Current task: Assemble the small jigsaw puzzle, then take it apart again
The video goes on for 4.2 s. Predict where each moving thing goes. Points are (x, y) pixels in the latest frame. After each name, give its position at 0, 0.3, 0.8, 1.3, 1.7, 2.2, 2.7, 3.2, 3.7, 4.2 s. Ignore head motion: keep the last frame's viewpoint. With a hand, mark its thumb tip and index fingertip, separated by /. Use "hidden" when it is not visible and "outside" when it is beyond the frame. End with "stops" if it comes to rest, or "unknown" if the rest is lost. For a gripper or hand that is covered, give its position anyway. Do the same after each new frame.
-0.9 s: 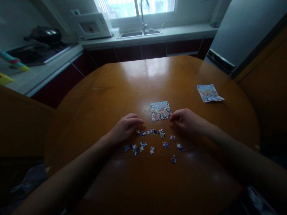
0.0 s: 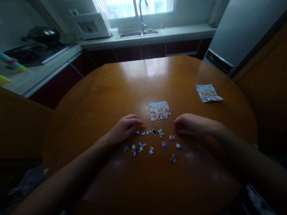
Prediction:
left hand: (138, 124)/(143, 125) (139, 124)/(144, 125) (139, 125)/(143, 125) (138, 124)/(143, 125) (136, 123)/(139, 123) (139, 130)/(141, 133) (138, 128)/(140, 130) (137, 125)/(140, 126) (134, 122)/(136, 125) (133, 120)/(134, 123)
right hand: (181, 133)/(180, 135) (179, 131)/(180, 134) (180, 133)/(179, 134) (180, 133)/(180, 134) (181, 134)/(180, 135) (180, 133)/(179, 135) (179, 132)/(178, 133) (175, 131)/(176, 132) (178, 119)/(177, 123) (176, 119)/(177, 123)

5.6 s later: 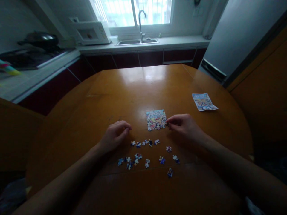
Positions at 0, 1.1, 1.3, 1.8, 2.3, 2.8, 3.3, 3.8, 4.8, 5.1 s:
left hand: (128, 129)/(130, 131) (130, 131)/(131, 133) (130, 131)/(131, 133) (130, 131)/(131, 134) (130, 131)/(131, 134) (130, 131)/(132, 133) (130, 131)/(132, 133) (131, 132)/(133, 134) (139, 140)/(142, 139) (145, 145)/(150, 140)

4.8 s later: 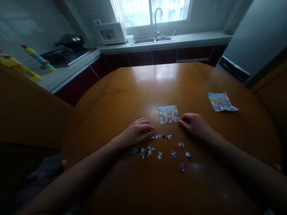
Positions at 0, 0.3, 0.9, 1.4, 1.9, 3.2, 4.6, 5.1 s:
white and lilac jigsaw piece: (158, 136) (159, 136) (155, 130) (156, 130) (158, 137) (163, 125) stops
left hand: (152, 133)/(155, 132) (158, 138)/(162, 134) (156, 132)/(157, 130) (158, 136)/(154, 130) (162, 144)/(157, 137) (157, 135)/(164, 131) (156, 131)/(163, 124) (157, 132)/(163, 126)
right hand: (180, 122)/(182, 125) (179, 119)/(182, 125) (177, 120)/(178, 123) (164, 134)/(164, 135) (162, 140)/(161, 142) (167, 125)/(165, 128) (171, 123)/(165, 121) (174, 120)/(166, 115)

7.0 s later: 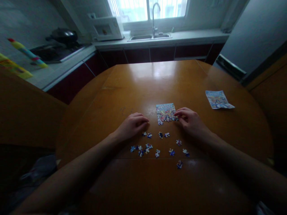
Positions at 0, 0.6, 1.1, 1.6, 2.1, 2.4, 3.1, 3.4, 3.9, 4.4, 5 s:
blue jigsaw piece with white patches: (141, 153) (141, 153) (141, 153) (141, 153) (141, 154) (141, 155) (147, 154) (147, 155) (147, 155) (147, 154) (150, 145)
left hand: (148, 123)/(149, 124) (147, 125)/(147, 127) (141, 144)/(141, 146) (141, 156)/(145, 156) (142, 153)/(144, 154) (143, 154)/(143, 157) (147, 155)/(148, 154) (147, 154)/(149, 153) (149, 157)/(152, 158) (147, 157)/(152, 158) (150, 146)/(151, 147)

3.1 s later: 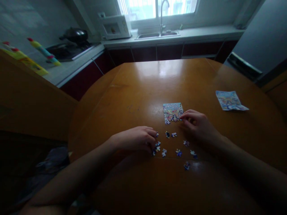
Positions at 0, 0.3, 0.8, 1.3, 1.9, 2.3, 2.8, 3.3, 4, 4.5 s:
blue jigsaw piece with white patches: (154, 152) (154, 153) (154, 153) (154, 153) (157, 144) (162, 130) (165, 133) (168, 133) (167, 146) (167, 145)
left hand: (154, 153)/(155, 152) (154, 152)/(156, 152) (156, 155)/(158, 157) (154, 155)/(159, 156) (157, 144)/(158, 145) (162, 132)/(162, 129) (166, 138)/(166, 133) (154, 133)/(154, 133) (155, 136)/(155, 137) (156, 138)/(157, 136)
right hand: (183, 120)/(180, 121) (183, 121)/(180, 121) (183, 121)/(179, 122) (182, 121)/(179, 122) (183, 121)/(180, 122) (174, 130)/(172, 129) (170, 137)/(167, 137) (172, 135)/(170, 137) (172, 146)/(170, 149) (171, 143)/(170, 145)

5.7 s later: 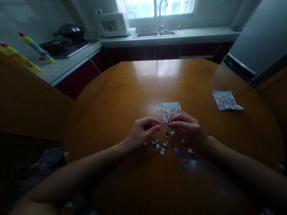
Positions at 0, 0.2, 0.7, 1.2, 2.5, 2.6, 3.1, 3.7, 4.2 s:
left hand: (161, 128)/(160, 125) (156, 121)/(158, 124) (155, 122)/(159, 123) (155, 123)/(158, 124) (149, 117)/(153, 118) (149, 117)/(153, 118) (150, 117)/(153, 117) (149, 120)/(151, 121) (152, 124)/(153, 126)
right hand: (173, 128)/(169, 128) (174, 120)/(172, 120) (172, 122)/(170, 126) (173, 122)/(168, 123) (176, 123)/(170, 121) (178, 120)/(172, 118) (176, 124)/(169, 124) (184, 113)/(180, 112) (184, 113)/(179, 113)

